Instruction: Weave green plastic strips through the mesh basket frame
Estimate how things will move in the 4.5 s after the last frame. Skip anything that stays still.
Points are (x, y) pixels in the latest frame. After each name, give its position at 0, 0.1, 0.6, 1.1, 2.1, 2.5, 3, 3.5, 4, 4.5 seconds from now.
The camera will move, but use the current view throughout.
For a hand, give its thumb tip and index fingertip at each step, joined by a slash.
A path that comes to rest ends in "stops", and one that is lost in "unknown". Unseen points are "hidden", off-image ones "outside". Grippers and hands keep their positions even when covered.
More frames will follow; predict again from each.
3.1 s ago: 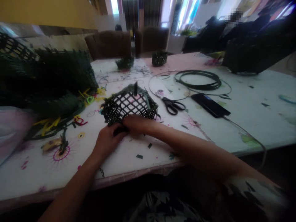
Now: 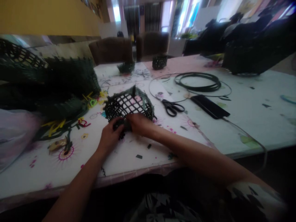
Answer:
small green woven mesh basket: (129, 109) (129, 109) (139, 113) (123, 108) (117, 111) (116, 111) (118, 112) (118, 113) (113, 114) (109, 112)
left hand: (124, 126)/(123, 119) (121, 123)/(122, 117) (115, 123)/(118, 114) (118, 124)/(119, 118) (118, 124)/(118, 123) (118, 124)/(117, 122) (123, 124)/(123, 120) (125, 125)/(125, 123) (123, 137)/(126, 137) (120, 138)/(125, 139)
right hand: (130, 124)/(127, 123) (131, 122)/(126, 121) (123, 135)/(126, 137) (132, 123)/(136, 126) (124, 123)/(126, 125) (123, 118)/(123, 119) (137, 98)/(139, 93) (133, 100)/(135, 103) (126, 110)/(126, 101) (124, 115)/(126, 94)

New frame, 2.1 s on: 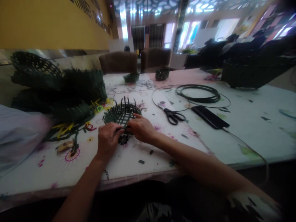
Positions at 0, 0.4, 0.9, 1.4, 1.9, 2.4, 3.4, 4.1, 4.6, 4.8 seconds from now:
small green woven mesh basket: (123, 117) (122, 117) (124, 118) (123, 118) (119, 119) (117, 117) (113, 124) stops
left hand: (124, 129)/(123, 128) (123, 128)/(123, 127) (128, 129)/(128, 125) (129, 130)/(129, 129) (127, 141)/(130, 141) (125, 142)/(129, 143) (123, 147)/(122, 147) (125, 148)/(122, 149) (122, 145)/(121, 147) (119, 144)/(117, 147)
right hand: (128, 128)/(130, 130) (128, 123)/(128, 124) (142, 105)/(144, 101) (138, 107)/(139, 111) (132, 116)/(131, 108) (130, 120)/(132, 102) (122, 134)/(130, 107) (123, 134)/(129, 107) (124, 129)/(128, 112) (125, 130)/(127, 115)

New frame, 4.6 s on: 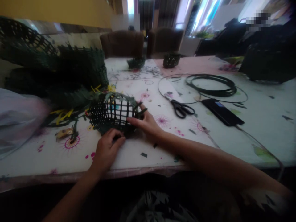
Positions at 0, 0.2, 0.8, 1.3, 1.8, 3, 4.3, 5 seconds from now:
small green woven mesh basket: (115, 114) (115, 114) (109, 118) (108, 119) (106, 122) (107, 121) (110, 120) (117, 108)
left hand: (124, 137)/(123, 138) (120, 135)/(118, 139) (122, 135)/(118, 138) (128, 132)/(129, 131) (128, 132)/(127, 131) (126, 134)/(123, 133) (124, 143)/(119, 146) (116, 116)/(117, 115)
right hand: (127, 120)/(132, 101) (127, 121)/(131, 104) (126, 128)/(130, 105) (125, 129)/(129, 107) (141, 147)/(131, 133) (130, 150)/(127, 151) (131, 148)/(126, 150) (125, 117)/(127, 118)

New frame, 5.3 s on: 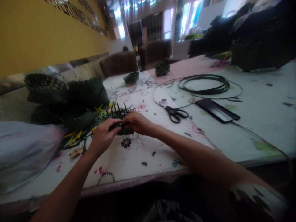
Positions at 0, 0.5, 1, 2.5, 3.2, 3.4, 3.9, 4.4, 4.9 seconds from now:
small green woven mesh basket: (118, 121) (124, 118) (127, 118) (126, 130) (127, 131) (127, 131) (127, 131) (121, 132) (124, 126)
left hand: (121, 127)/(123, 122) (126, 118)/(125, 115) (131, 117)/(132, 115) (144, 142)/(147, 139) (143, 142)/(146, 140) (143, 142)/(145, 142) (143, 142)/(145, 143) (141, 141)/(140, 138) (137, 132)/(138, 130)
right hand: (125, 126)/(125, 127) (131, 113)/(130, 115) (132, 112)/(133, 113) (150, 135)/(150, 137) (149, 137)/(151, 137) (149, 137)/(150, 137) (149, 137)/(150, 136) (148, 137)/(146, 137) (142, 129)/(142, 129)

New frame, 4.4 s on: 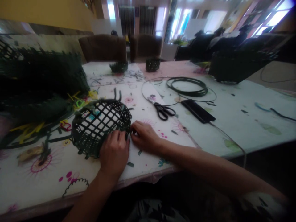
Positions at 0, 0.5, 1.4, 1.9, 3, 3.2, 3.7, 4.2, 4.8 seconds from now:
small green woven mesh basket: (102, 127) (107, 119) (105, 113) (100, 115) (104, 120) (104, 119) (106, 119) stops
left hand: (127, 138)/(125, 134) (123, 127)/(124, 126) (103, 116)/(104, 114) (96, 119)/(90, 107) (96, 120)/(89, 121) (98, 119)/(93, 119) (101, 119)/(91, 122) (102, 121)/(92, 122) (99, 111)/(94, 116)
right hand: (134, 133)/(133, 133) (129, 124)/(130, 125) (120, 112)/(124, 105) (110, 114)/(113, 95) (109, 119)/(112, 97) (109, 119)/(114, 98) (110, 119)/(113, 97) (110, 120)/(114, 99) (112, 118)/(116, 98)

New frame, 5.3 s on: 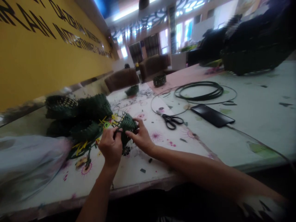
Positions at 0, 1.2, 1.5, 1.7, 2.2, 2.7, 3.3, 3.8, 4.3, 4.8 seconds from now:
small green woven mesh basket: (124, 131) (119, 137) (119, 137) (120, 138) (120, 138) (121, 138) (122, 133) (124, 132) stops
left hand: (119, 129)/(119, 130) (117, 144)/(120, 141) (119, 144)/(118, 142) (117, 144)/(118, 145) (122, 144)/(118, 152) (120, 143)/(115, 154) (123, 137)/(124, 139) (131, 140)/(132, 142) (133, 139)/(131, 140) (130, 140)/(130, 142)
right hand: (126, 132)/(132, 120) (124, 140)/(126, 125) (124, 140)/(126, 125) (121, 142)/(125, 126) (120, 143)/(125, 126) (123, 143)/(125, 128) (125, 132)/(128, 121) (129, 140)/(133, 140) (134, 140)/(136, 143) (133, 139)/(134, 142)

